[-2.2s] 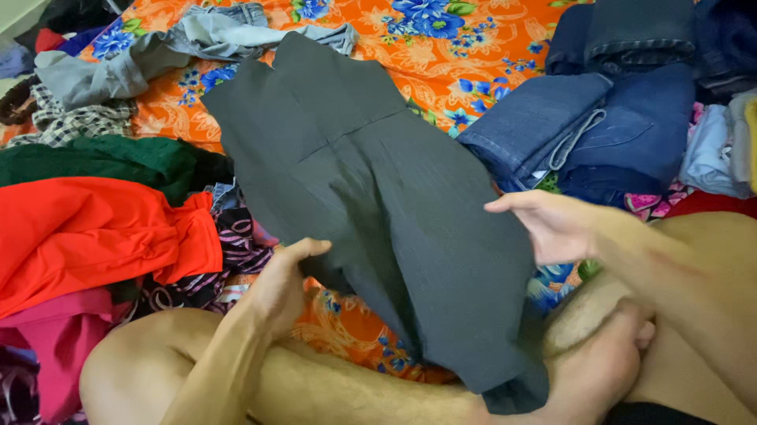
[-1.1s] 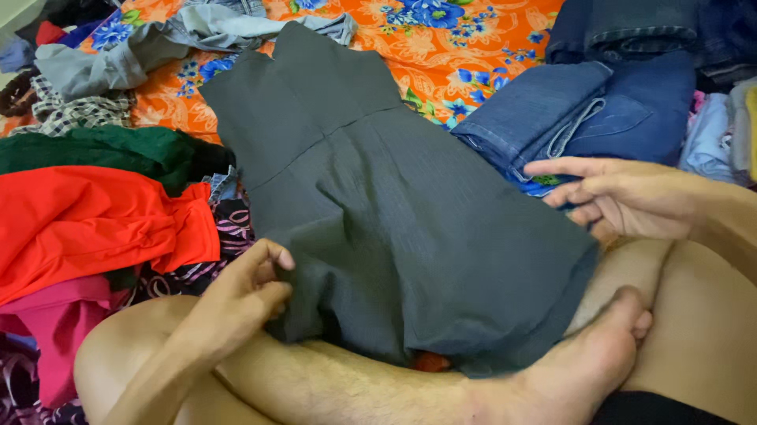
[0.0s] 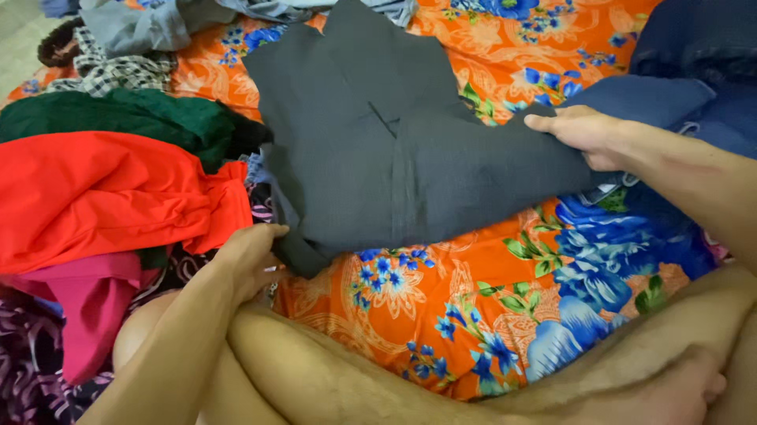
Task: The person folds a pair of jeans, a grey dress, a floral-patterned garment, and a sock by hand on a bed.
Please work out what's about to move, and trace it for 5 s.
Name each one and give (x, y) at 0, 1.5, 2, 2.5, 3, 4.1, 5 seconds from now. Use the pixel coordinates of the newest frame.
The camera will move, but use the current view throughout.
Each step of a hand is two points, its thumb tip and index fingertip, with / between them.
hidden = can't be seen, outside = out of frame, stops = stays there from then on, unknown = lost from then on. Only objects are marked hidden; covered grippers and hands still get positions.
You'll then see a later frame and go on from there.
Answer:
dark grey dress: (384, 148) (368, 150) (378, 154) (388, 178) (387, 181) (391, 156) (375, 169)
left hand: (290, 228)/(284, 235) (328, 227)/(256, 229) (280, 236)/(275, 229) (289, 259)/(288, 262) (321, 328)/(326, 288) (183, 215)/(207, 214) (254, 202)/(257, 217)
right hand: (521, 127)/(537, 134) (473, 154)/(485, 111) (527, 224)/(482, 186) (574, 243)/(512, 229) (569, 245)/(534, 227) (651, 75)/(644, 66) (484, 126)/(487, 137)

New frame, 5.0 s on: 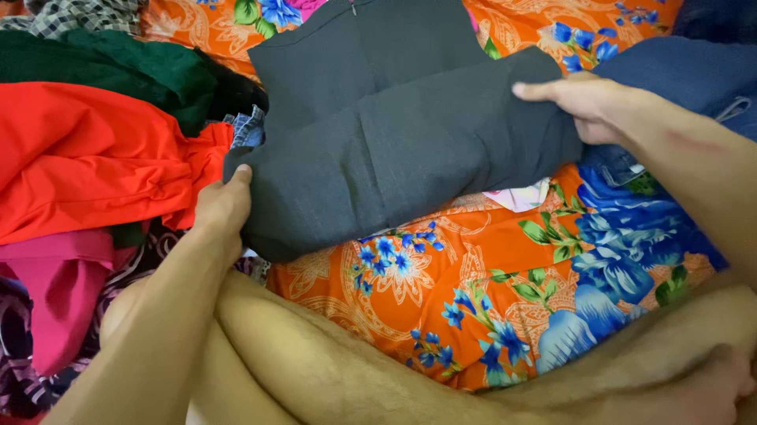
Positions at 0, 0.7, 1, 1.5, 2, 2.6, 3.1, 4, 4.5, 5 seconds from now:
dark grey dress: (384, 136) (396, 141) (394, 137) (397, 137) (397, 132) (429, 155) (404, 127) (396, 124) (393, 122) (383, 118)
left hand: (245, 170)/(249, 187) (275, 205)/(240, 186) (356, 209)/(339, 173) (363, 216)/(343, 181) (319, 272)/(332, 223) (272, 173)/(268, 188) (312, 94)/(295, 77) (300, 88)/(299, 70) (381, 136)/(351, 98) (470, 120)/(475, 97)
right hand: (515, 89)/(514, 102) (531, 148)/(575, 110) (429, 168)/(442, 126) (442, 181)/(453, 145) (550, 206)/(516, 172) (624, 93)/(602, 106) (469, 41)/outside (460, 45)/(462, 19) (422, 101)/(454, 59) (617, 107)/(683, 116)

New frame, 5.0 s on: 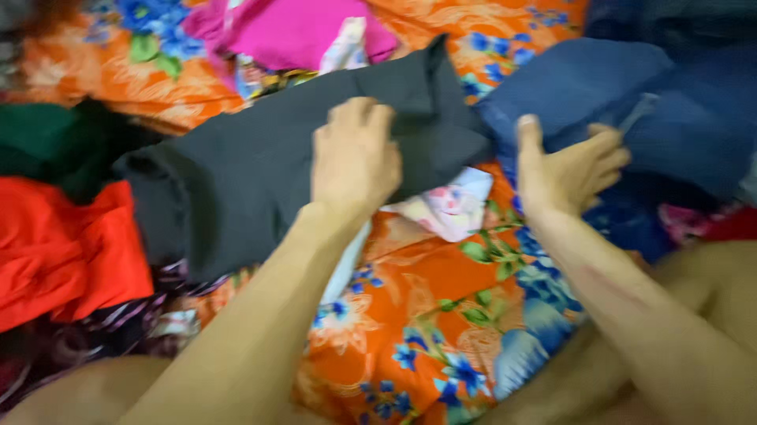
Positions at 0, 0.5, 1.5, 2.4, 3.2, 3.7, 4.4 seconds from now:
dark grey dress: (290, 165) (317, 162) (299, 160) (338, 138) (368, 149) (368, 157) (371, 162)
folded blue jeans: (574, 100) (562, 79) (563, 94) stops
left hand: (382, 156)/(383, 132) (537, 186)/(536, 153) (211, 220)/(204, 258) (398, 227)/(382, 182) (402, 233)/(376, 184) (403, 236)/(377, 189) (402, 239)/(375, 192)
right hand: (523, 126)/(582, 130) (545, 124)/(592, 103) (316, 250)/(304, 208) (388, 77)/(347, 126) (401, 152)/(405, 146) (412, 134)/(430, 119) (377, 142)/(391, 134)

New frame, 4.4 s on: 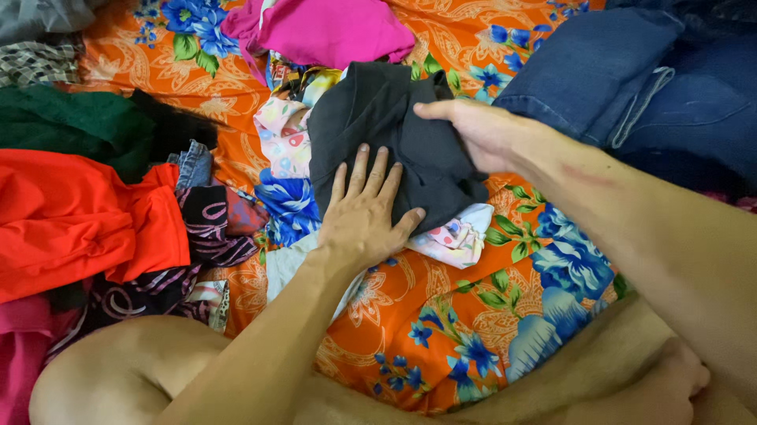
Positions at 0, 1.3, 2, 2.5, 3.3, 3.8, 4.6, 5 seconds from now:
dark grey dress: (396, 142) (387, 159) (397, 155) (474, 179) outside outside outside outside
left hand: (424, 215)/(400, 171) (394, 166)/(370, 111) (360, 193)/(322, 197) (400, 171)/(364, 172) (638, 8)/(608, 14) outside/(537, 27) outside outside
right hand: (403, 118)/(416, 115) (383, 152)/(382, 109) (445, 145)/(482, 136) (494, 160)/(497, 162) outside outside/(648, 187) (748, 66)/(742, 79) outside

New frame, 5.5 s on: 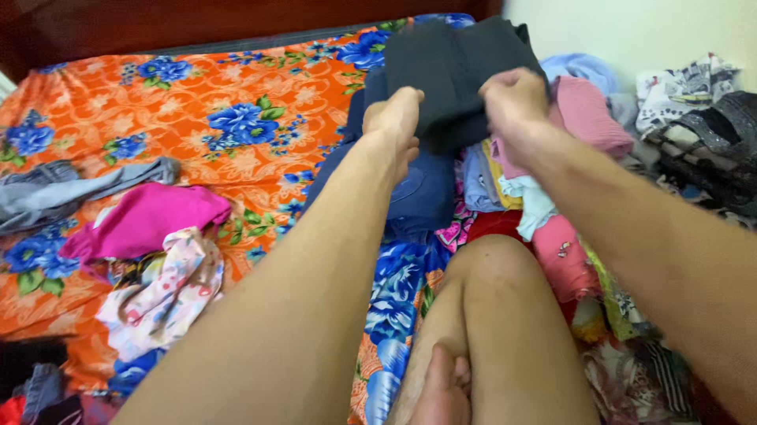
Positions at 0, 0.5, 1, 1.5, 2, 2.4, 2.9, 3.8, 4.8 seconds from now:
dark grey dress: (455, 77) (190, 262) stops
pale pink floral pants: (163, 295) (163, 295) (159, 333) (240, 395) (223, 367) (246, 388) (237, 418) (253, 395) (241, 327)
light grey sock: outside outside (200, 421) outside stops
left hand: (418, 100)/(406, 118) (284, 312)/(288, 314) outside (210, 384)/(180, 370) (195, 344)/(207, 342) (226, 356)/(238, 344) (202, 327)/(228, 340) (168, 411)/(178, 423) (207, 397)/(203, 397)
right hand: (495, 101)/(486, 92) (300, 298)/(302, 286) (266, 376)/(270, 359) (288, 408)/(307, 395) (247, 348)/(247, 337) (251, 308)/(246, 332) (235, 403)/(247, 361) (334, 288)/(333, 281) (256, 359)/(282, 364)

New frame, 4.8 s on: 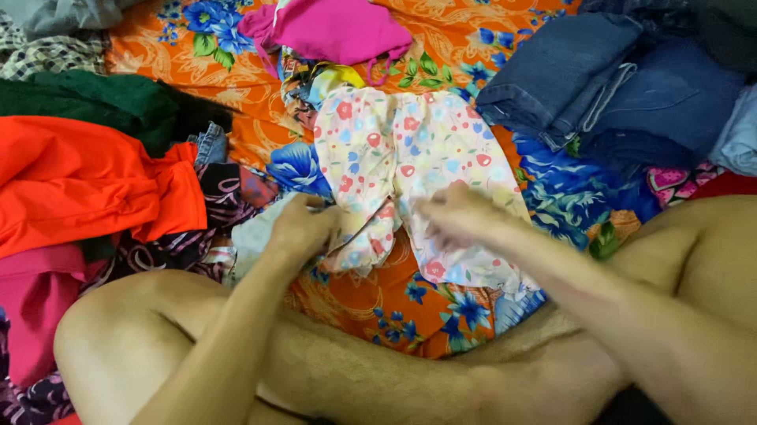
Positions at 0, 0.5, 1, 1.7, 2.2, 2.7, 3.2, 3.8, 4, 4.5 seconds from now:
pale pink floral pants: (414, 171) (431, 179) (411, 187) (389, 203) (388, 198) (410, 193) (418, 186) (420, 185) (430, 185) (423, 184)
left hand: (344, 221)/(334, 220) (390, 238)/(393, 237) (369, 228)/(358, 242) (361, 278)/(326, 236) (347, 278)/(365, 253) (347, 265)/(345, 264) (349, 232)/(349, 237) (385, 253)/(385, 243) (430, 315)/(452, 288) (463, 307)/(462, 256)
right hand: (410, 209)/(422, 225) (373, 214)/(399, 227) (397, 209)/(387, 233) (404, 229)/(387, 238) (427, 256)/(434, 228) (410, 296)/(418, 273) (426, 221)/(425, 229) (506, 225)/(494, 217) (548, 260)/(515, 248) (523, 238)/(517, 247)

